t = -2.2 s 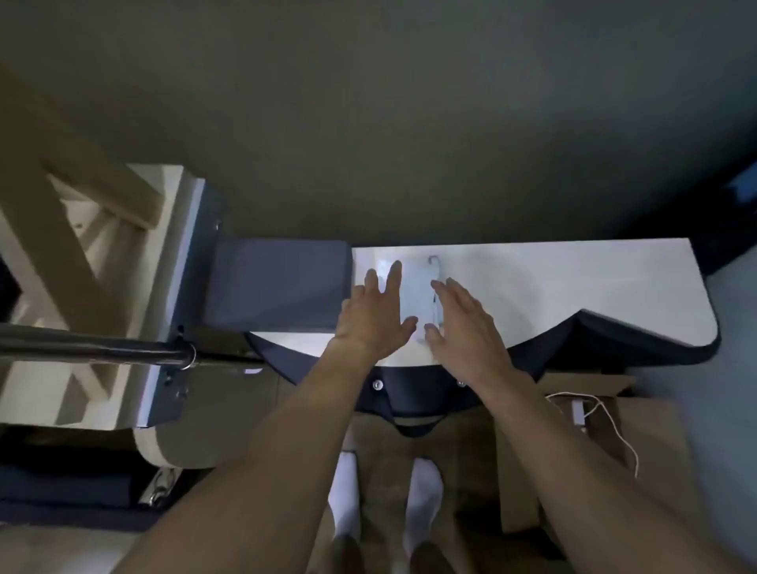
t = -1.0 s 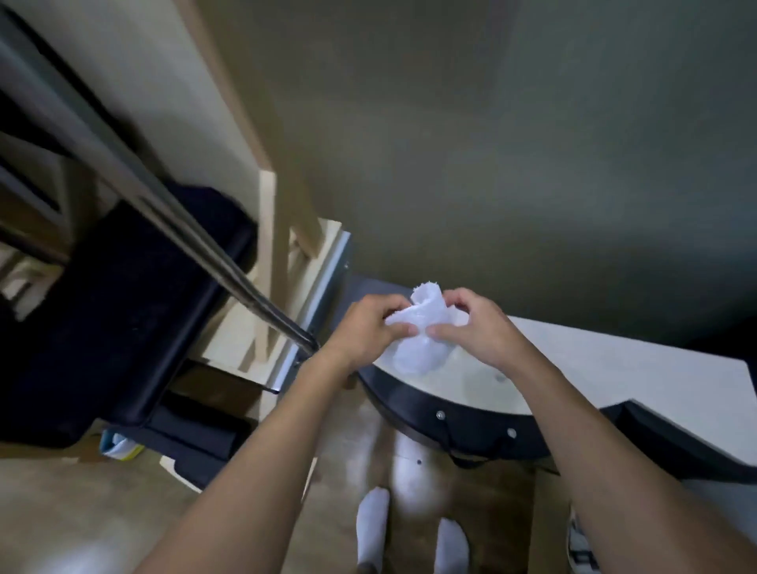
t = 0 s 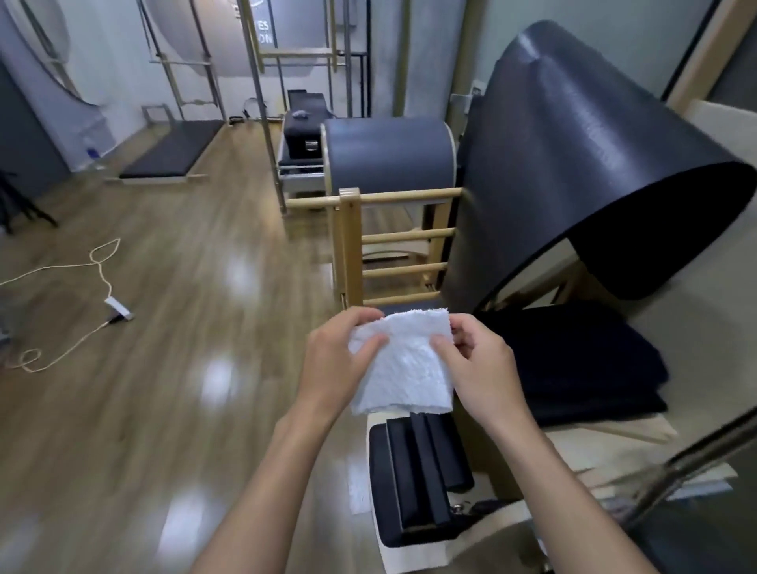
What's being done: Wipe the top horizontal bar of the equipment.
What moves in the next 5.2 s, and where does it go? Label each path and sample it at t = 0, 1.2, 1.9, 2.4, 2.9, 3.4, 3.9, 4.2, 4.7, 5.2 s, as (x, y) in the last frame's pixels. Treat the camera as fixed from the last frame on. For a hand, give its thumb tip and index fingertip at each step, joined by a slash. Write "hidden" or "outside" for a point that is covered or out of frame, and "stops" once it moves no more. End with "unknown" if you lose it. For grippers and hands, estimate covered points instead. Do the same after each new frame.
small white towel: (403, 362) (266, 180) (184, 102) (162, 62) (143, 36) (145, 21) (153, 5) outside outside outside
left hand: (382, 337)/(383, 322) (234, 163)/(233, 154) (157, 89)/(162, 88) (137, 46)/(142, 45) (122, 24)/(126, 23) (129, 4)/(133, 4) outside outside outside outside
right hand: (435, 336)/(431, 324) (291, 153)/(286, 153) (197, 79)/(192, 78) (171, 44)/(168, 47) (151, 19)/(150, 21) (157, 16)/(154, 7) outside outside outside outside

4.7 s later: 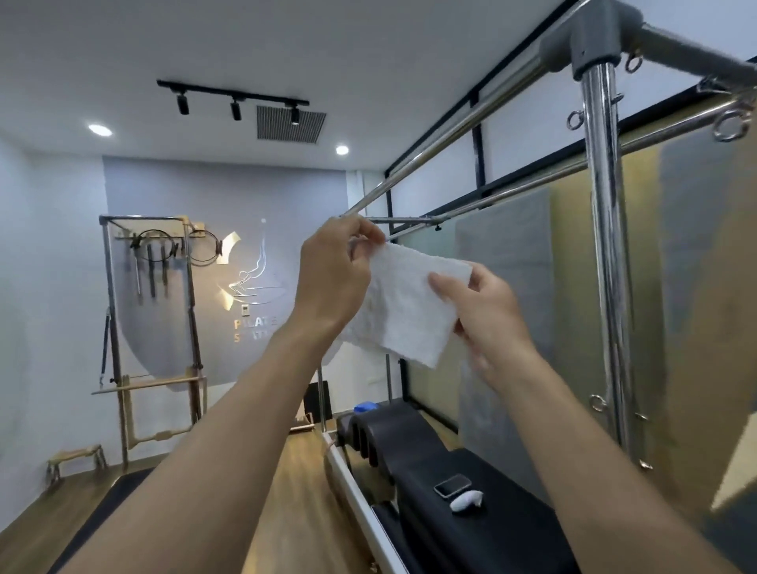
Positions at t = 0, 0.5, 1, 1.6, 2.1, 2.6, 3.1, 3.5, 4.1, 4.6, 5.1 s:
small white towel: (400, 302) (399, 240) (444, 176) (474, 111) (491, 98) (493, 103) (488, 106) (492, 105) (486, 103) (486, 102) (471, 118)
left hand: (354, 244)/(380, 238) (390, 195)/(396, 195) (425, 158)/(429, 155) (451, 109)/(453, 100) (454, 129)/(456, 132) (455, 129)/(456, 130) (455, 130)/(455, 128) (456, 130)/(455, 129) (456, 136)/(453, 127) (448, 143)/(449, 123) (441, 145)/(445, 130)
right hand: (433, 276)/(437, 267) (412, 228)/(414, 225) (438, 159)/(440, 162) (465, 142)/(460, 117) (459, 132)/(482, 86) (473, 108)/(490, 87) (479, 98)/(488, 85) (489, 118)/(488, 91) (484, 99)/(489, 92) (493, 105)/(486, 96) (480, 125)/(471, 113)

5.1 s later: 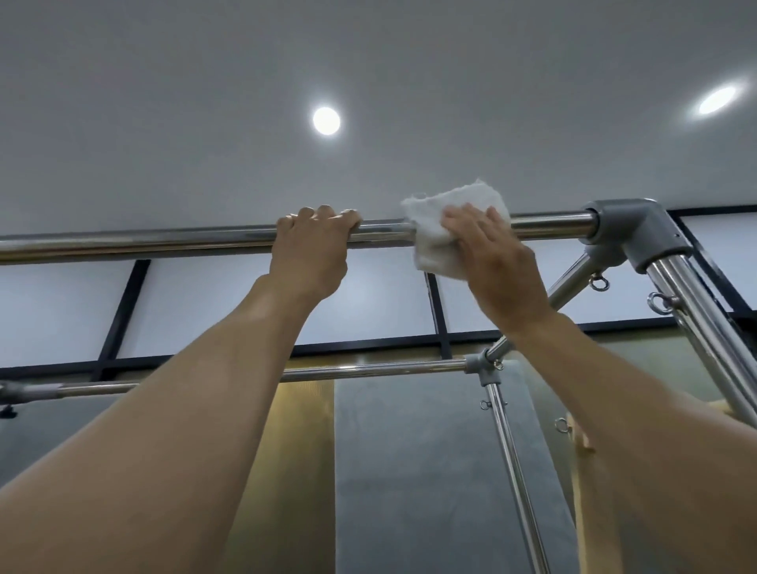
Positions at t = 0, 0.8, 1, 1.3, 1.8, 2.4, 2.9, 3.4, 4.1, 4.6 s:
small white towel: (447, 227) (386, 212) (347, 231) (379, 218) (361, 222) (304, 236) (272, 232) (238, 233) (177, 243) (129, 247)
left hand: (327, 239)/(347, 222) (280, 241)/(294, 218) (277, 242)/(295, 215) (273, 243)/(297, 216) (270, 241)/(291, 225) (224, 255)/(238, 221) (216, 248)/(234, 225) (155, 252)/(178, 218) (109, 254)/(98, 226) (97, 254)/(87, 225)
right hand: (460, 245)/(451, 221) (406, 199)/(407, 189) (354, 246)/(355, 233) (399, 209)/(399, 212) (381, 210)/(378, 211) (317, 217)/(316, 219) (295, 212)/(292, 209) (256, 213)/(257, 209) (189, 232)/(196, 232) (135, 239)/(147, 250)

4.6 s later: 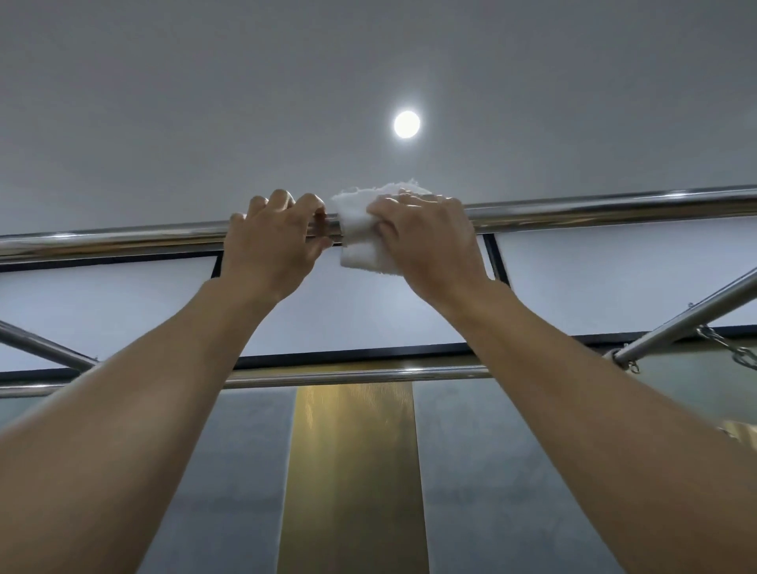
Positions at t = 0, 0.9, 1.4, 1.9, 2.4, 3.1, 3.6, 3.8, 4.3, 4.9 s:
small white towel: (371, 226) (345, 215) (309, 221) (317, 217) (322, 227) (252, 221) (220, 219) (192, 239) (157, 241) (120, 242)
left hand: (328, 235)/(314, 208) (262, 232)/(265, 219) (234, 241)/(254, 213) (229, 242)/(254, 209) (219, 241)/(251, 210) (163, 249)/(178, 211) (153, 259)/(168, 213) (145, 264)/(160, 216) (95, 259)/(105, 221) (72, 256)/(95, 217)
right hand: (386, 217)/(381, 230) (367, 193)/(369, 204) (322, 193)/(329, 205) (331, 192)/(336, 200) (343, 203)/(346, 207) (261, 188)/(271, 185) (230, 195)/(240, 197) (199, 229)/(203, 227) (160, 218)/(170, 222) (129, 222)/(135, 230)

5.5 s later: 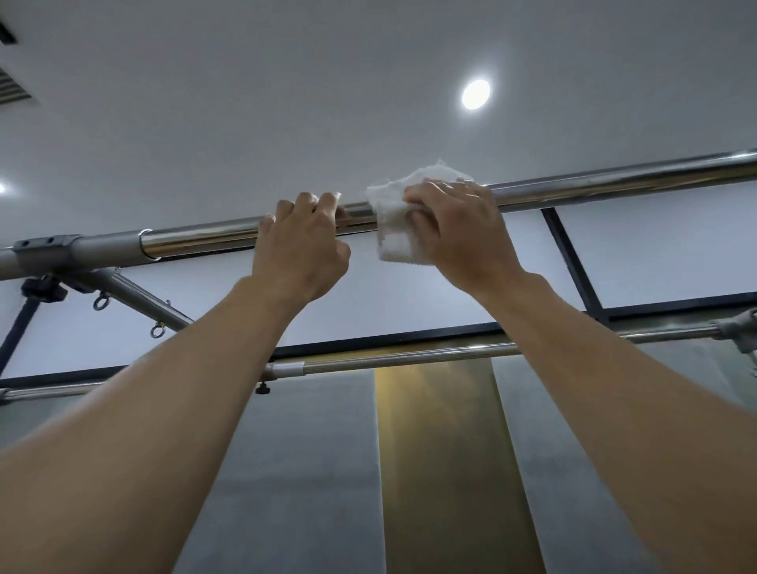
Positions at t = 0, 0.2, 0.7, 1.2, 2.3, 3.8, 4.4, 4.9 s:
small white towel: (406, 214) (399, 201) (357, 211) (332, 211) (253, 226) (164, 244) outside outside
left hand: (330, 238)/(327, 195) (304, 244)/(304, 207) (279, 237)/(286, 208) (228, 237)/(250, 214) (160, 260)/(182, 221) (85, 271)/(112, 245) outside outside
right hand: (420, 201)/(412, 204) (420, 172)/(416, 178) (372, 187)/(375, 189) (350, 190)/(352, 192) (264, 199)/(268, 199) (164, 244)/(180, 239) outside outside

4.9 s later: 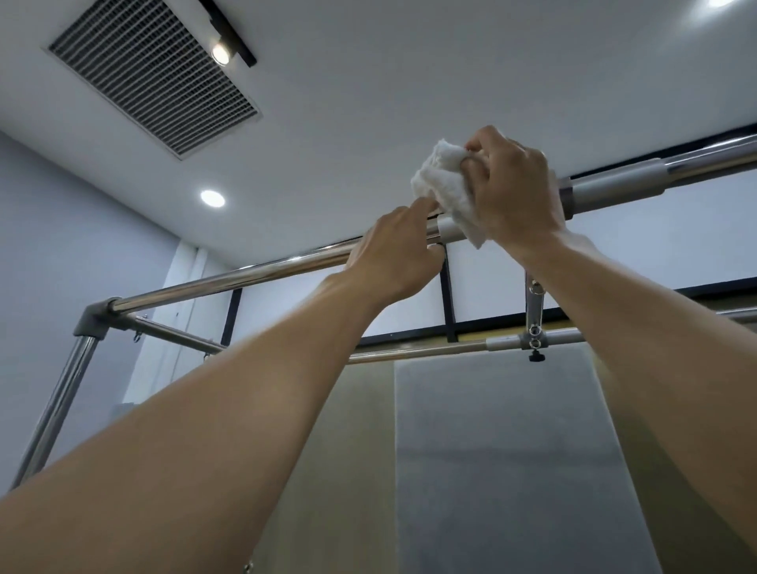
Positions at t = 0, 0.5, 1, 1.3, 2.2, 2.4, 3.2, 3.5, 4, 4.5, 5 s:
small white towel: (453, 189) (492, 171) (560, 181) (574, 170) (628, 172) (566, 178) (452, 230) (437, 231) (410, 235) (387, 239) (362, 247)
left hand: (431, 246)/(436, 206) (473, 225)/(472, 180) (499, 226)/(495, 201) (500, 226)/(496, 200) (502, 230)/(496, 192) (502, 233)/(496, 193) (420, 236)/(420, 233) (408, 248)/(410, 236) (385, 263)/(385, 243) (362, 266)/(363, 245) (344, 268)/(347, 251)
right hand: (474, 148)/(473, 150) (513, 142)/(495, 134) (584, 164)/(564, 157) (594, 151)/(582, 142) (639, 148)/(642, 160) (555, 166)/(571, 165) (433, 229)/(452, 220) (420, 218)/(431, 220) (394, 232)/(413, 229) (385, 232)/(392, 227) (358, 242)/(373, 236)

